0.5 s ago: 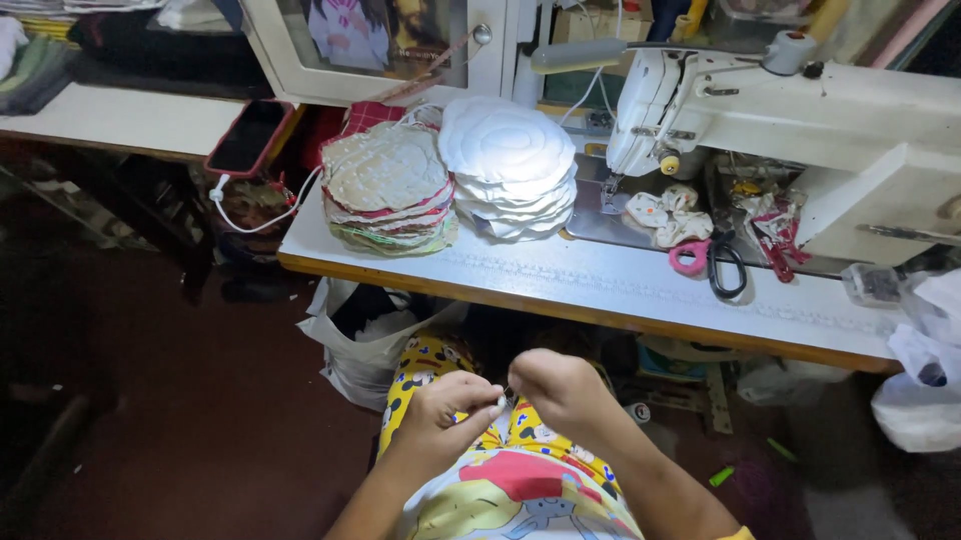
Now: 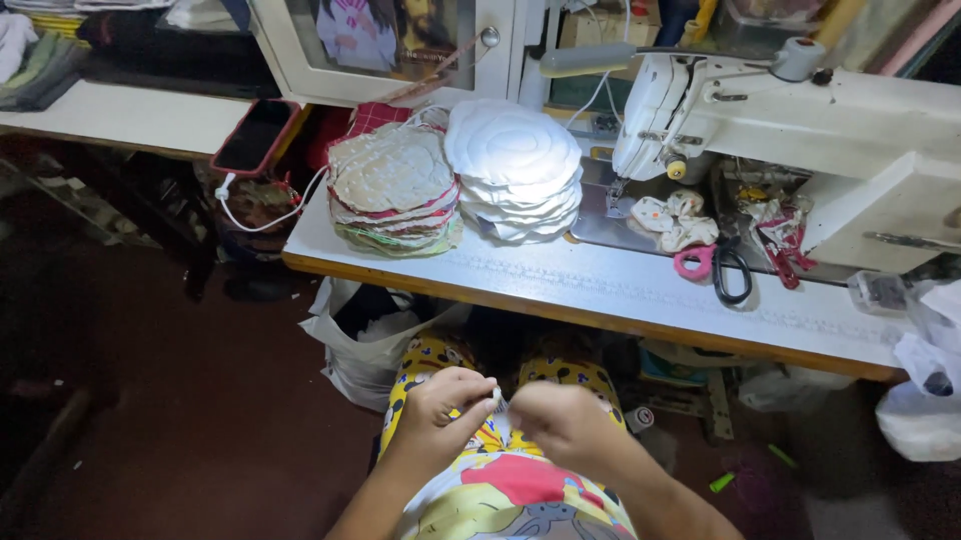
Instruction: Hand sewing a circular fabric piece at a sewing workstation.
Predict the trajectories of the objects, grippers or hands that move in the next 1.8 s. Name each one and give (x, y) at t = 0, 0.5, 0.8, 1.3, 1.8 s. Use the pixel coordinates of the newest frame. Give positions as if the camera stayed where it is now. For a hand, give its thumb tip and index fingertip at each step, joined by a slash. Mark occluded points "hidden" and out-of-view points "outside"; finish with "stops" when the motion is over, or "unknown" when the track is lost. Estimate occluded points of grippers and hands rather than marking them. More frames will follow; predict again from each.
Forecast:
right hand: (530, 425)/(520, 428) (510, 443)/(510, 451) (523, 420)/(513, 428) (496, 434)/(504, 440) (512, 441)/(506, 446)

